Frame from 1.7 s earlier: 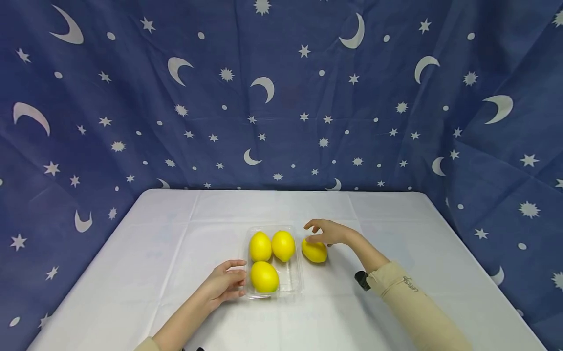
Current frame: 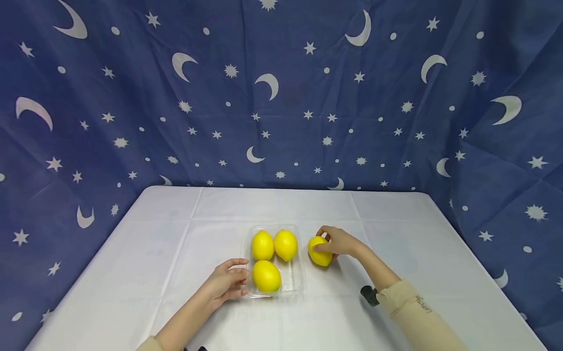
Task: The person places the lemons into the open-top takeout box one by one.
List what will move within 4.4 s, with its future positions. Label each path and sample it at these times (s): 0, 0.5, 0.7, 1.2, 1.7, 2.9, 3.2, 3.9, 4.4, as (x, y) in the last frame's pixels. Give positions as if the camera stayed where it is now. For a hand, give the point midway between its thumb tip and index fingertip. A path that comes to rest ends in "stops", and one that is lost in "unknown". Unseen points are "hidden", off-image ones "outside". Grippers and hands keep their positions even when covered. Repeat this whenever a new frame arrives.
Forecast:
yellow lemon: (320, 251) (323, 248) (321, 247) (319, 247) (312, 253) (291, 269) (290, 270) (289, 276) (288, 276)
right hand: (313, 244) (317, 240) (316, 240) (314, 238) (307, 244) (284, 262) (283, 263) (280, 270) (278, 270)

